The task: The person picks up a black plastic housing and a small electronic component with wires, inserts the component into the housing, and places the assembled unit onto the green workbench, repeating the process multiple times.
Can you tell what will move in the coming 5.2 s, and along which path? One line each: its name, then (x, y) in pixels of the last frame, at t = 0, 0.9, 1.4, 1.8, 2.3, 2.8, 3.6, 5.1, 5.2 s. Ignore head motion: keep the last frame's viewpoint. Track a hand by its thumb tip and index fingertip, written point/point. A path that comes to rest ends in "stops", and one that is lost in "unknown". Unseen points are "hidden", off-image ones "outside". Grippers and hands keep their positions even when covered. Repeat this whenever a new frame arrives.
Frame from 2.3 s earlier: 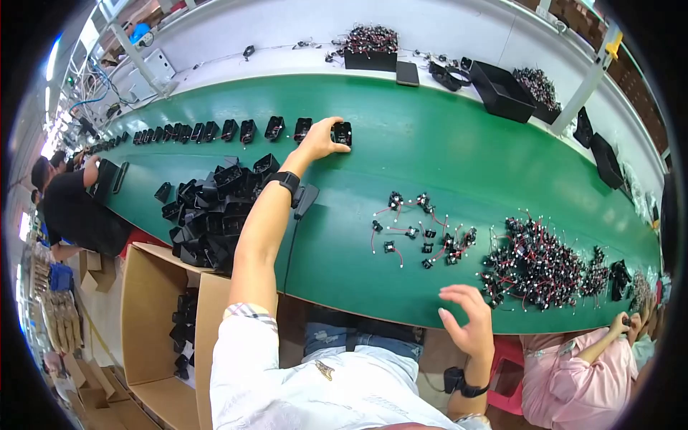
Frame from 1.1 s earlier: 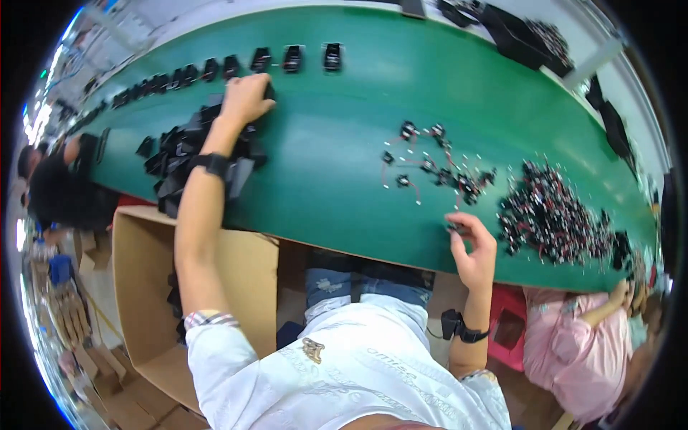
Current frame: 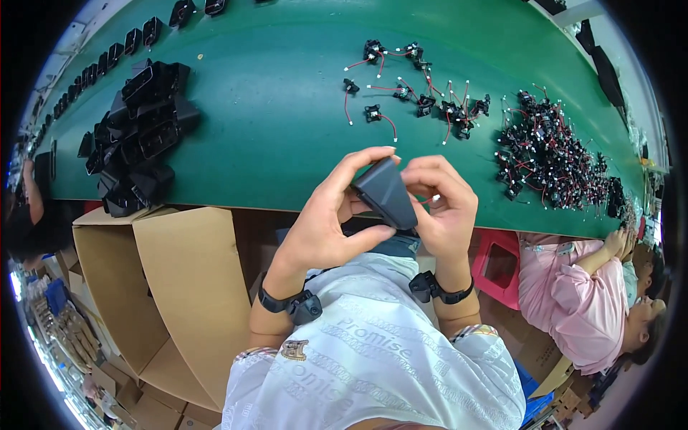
black plastic housing: (385, 193) (356, 208) (366, 213) (369, 193) (387, 166) outside outside stops
black plastic housing: hidden hidden hidden hidden hidden hidden (283, 132) (352, 173) (359, 181)
small component with red wire: (421, 201) (374, 230) (370, 230) (381, 212) hidden hidden hidden hidden hidden
small component with red wire: (373, 113) (373, 113) (373, 113) (373, 113) (373, 113) (373, 113) (373, 111) (361, 189) (379, 181)
left hand: (390, 237)/(382, 148) (359, 268)/(348, 168) (357, 269)/(366, 175) (370, 249)/(374, 150) (407, 230)/(376, 121) (217, 134)/(197, 120) (300, 150)/(293, 129) (364, 198)/(335, 128) (365, 215)/(342, 142)
right hand: (397, 196)/(399, 180) (379, 235)/(385, 227) (378, 235)/(385, 231) (379, 243)/(382, 203) (408, 204)/(400, 188) (288, 5)/outside (377, 124)/(370, 93) (371, 197)/(374, 185) (377, 196)/(383, 182)

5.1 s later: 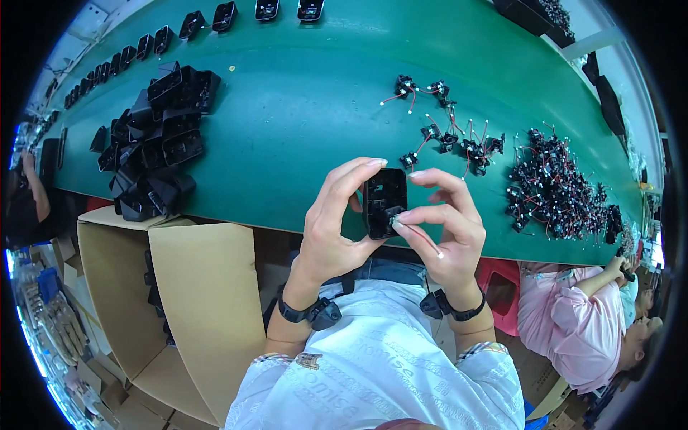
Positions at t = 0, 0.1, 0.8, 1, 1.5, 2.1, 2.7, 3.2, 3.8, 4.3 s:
black plastic housing: (385, 203) (392, 212) (356, 251) (361, 257) (357, 251) (365, 231) (354, 214) (355, 211) (344, 4) (329, 8)
small component with red wire: (396, 219) (414, 213) (375, 269) (371, 272) (353, 260) (358, 237) (351, 225) (353, 220) hidden hidden
left hand: (391, 227)/(375, 159) (391, 243)/(380, 174) (329, 272)/(365, 199) (325, 279)/(371, 194) (334, 266)/(368, 179) (336, 215)/(363, 159) (333, 196)/(373, 165) (334, 186)/(367, 155) (351, 183)/(379, 162) (364, 184)/(387, 170)
right hand: (400, 226)/(405, 216) (407, 226)/(415, 213) (378, 277)/(383, 263) (371, 277)/(374, 266) (368, 287)/(363, 267) (367, 264)/(366, 242) (363, 249)/(361, 223) (368, 240)/(364, 212) (345, 25)/(352, 10) (327, 33)/(326, 9)

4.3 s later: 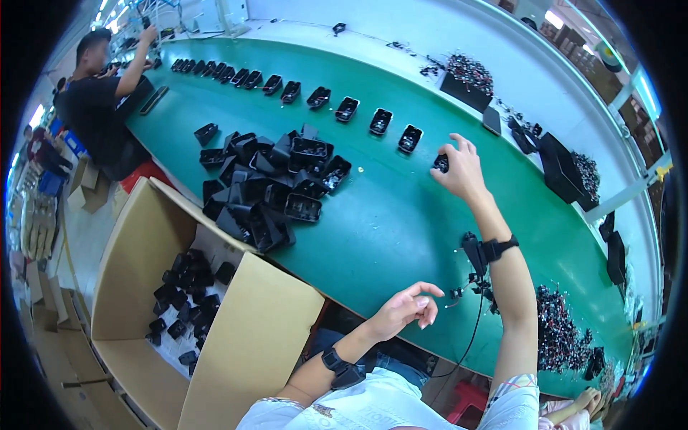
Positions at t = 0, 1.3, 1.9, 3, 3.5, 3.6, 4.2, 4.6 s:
black plastic housing: hidden hidden (391, 268) (442, 308) (446, 314) (447, 317) (432, 318) (437, 321)
black plastic housing: hidden (289, 227) (387, 242) (371, 262) stops
black plastic housing: hidden (394, 204) (439, 233) stops
black plastic housing: hidden (380, 231) (423, 266) stops
small component with red wire: (456, 292) hidden (454, 297) (452, 317) (451, 321) (451, 328) (436, 339) (430, 330)
left hand: (425, 300)/(440, 295) (349, 255)/(330, 231) (394, 260)/(375, 230) (431, 318)/(439, 275) (435, 345)/(447, 288) (435, 348)/(445, 291) (407, 301)/(423, 316) (417, 298)/(427, 316)
right hand: (428, 177)/(435, 158) (391, 248)/(382, 211) (458, 305)/(456, 290) (450, 325)/(452, 317) (448, 330)/(454, 324) (447, 333)/(453, 327) (431, 346)/(438, 338) (425, 339)/(431, 331)

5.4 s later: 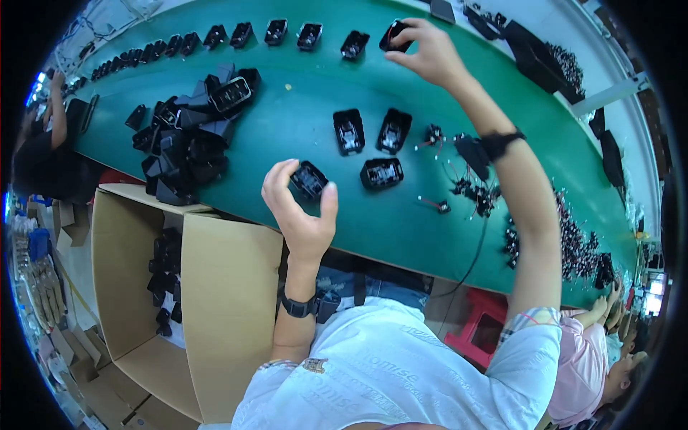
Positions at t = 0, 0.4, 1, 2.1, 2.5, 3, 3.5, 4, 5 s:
black plastic housing: (396, 38) (382, 53) stops
black plastic housing: (308, 181) (311, 183) (309, 185) (368, 221) (414, 235) (409, 236) (407, 264) (403, 264) (400, 268)
small component with red wire: (433, 135) (435, 138) (437, 140) (451, 153) (443, 234) (430, 244) (426, 238) (413, 254) (414, 269)
left hand: (333, 186)/(299, 163) (335, 187)/(297, 158) (329, 188)/(298, 158) (391, 245)/(358, 182) (428, 268)/(413, 185) (422, 269)/(415, 197) (404, 302)/(424, 209) (394, 311)/(423, 204) (374, 304)/(433, 221)
right hand: (392, 61)/(400, 48) (384, 73)/(385, 57) (436, 146)/(433, 131) (446, 160)/(443, 152) (441, 240)/(446, 231) (432, 248)/(435, 241) (422, 246)/(429, 236) (416, 260)/(415, 250) (424, 273)/(417, 266)

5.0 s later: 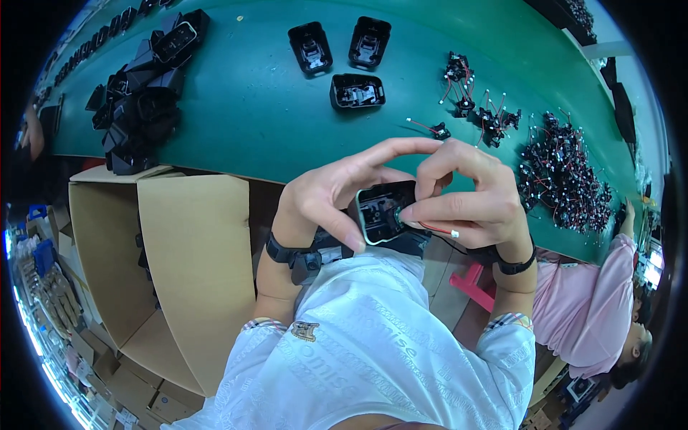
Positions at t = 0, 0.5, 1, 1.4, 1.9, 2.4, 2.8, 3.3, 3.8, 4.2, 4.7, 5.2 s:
black plastic housing: (387, 212) (385, 211) (377, 215) (372, 206) (367, 204) (353, 197) (396, 161) (368, 129) outside outside outside outside
black plastic housing: (310, 48) (310, 48) (310, 48) (310, 48) (310, 48) (310, 48) (310, 48) (310, 48) (328, 44) (330, 45) (293, 43) (320, 124)
small component with red wire: (400, 216) (402, 206) (393, 206) (392, 197) hidden hidden hidden hidden hidden hidden hidden hidden
left hand: (350, 262)/(430, 150) (348, 252)/(433, 151) (340, 267)/(424, 138) (339, 262)/(408, 130) (346, 194)/(387, 133) (376, 174)/(400, 122) (377, 168)/(389, 119) (338, 110)/(381, 65) (351, 57)/(319, 15) (354, 65)/(335, 35) (322, 63)/(282, 35) (335, 147)/(315, 107)
right hand: (420, 219)/(409, 210) (423, 213)/(412, 205) (416, 232)/(404, 194) (411, 216)/(401, 197) (382, 237)/(383, 199) (380, 236)/(389, 219) (401, 210)/(410, 179) (373, 187)/(362, 109) outside outside (494, 135)/(495, 109) (449, 141)/(450, 129)

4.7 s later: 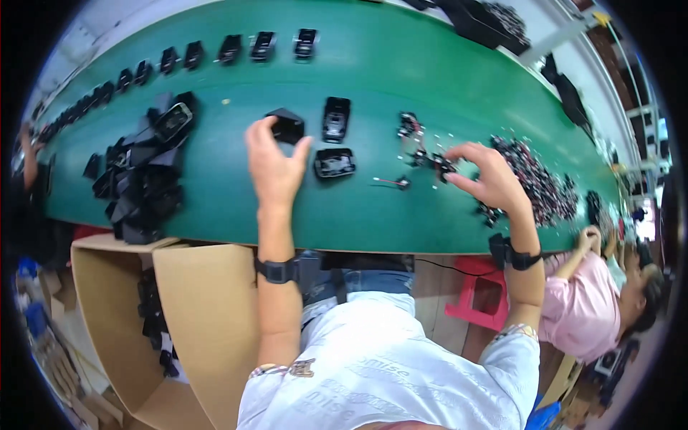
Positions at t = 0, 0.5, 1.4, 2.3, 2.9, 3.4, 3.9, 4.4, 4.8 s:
black plastic housing: (285, 126) (316, 196) (388, 226) (395, 237) (388, 224) (420, 215) (431, 214) (423, 211) (392, 100)
small component with red wire: (402, 183) (414, 188) (402, 232) (401, 239) (404, 232) hidden hidden hidden hidden
left hand: (309, 142)/(276, 119) (330, 214)/(312, 183) (388, 254)/(378, 201) (391, 270)/(377, 196) (397, 257)/(376, 185) (423, 237)/(413, 191) (433, 233)/(421, 188) (430, 239)/(407, 183) (381, 197)/(340, 152)
right hand: (454, 179)/(452, 158) (419, 192)/(419, 183) (410, 240)/(408, 235) (407, 246)/(409, 239) (413, 247)/(416, 227) (426, 244)/(426, 220) (437, 239)/(430, 222) (448, 235)/(421, 199) (388, 139)/(402, 119)

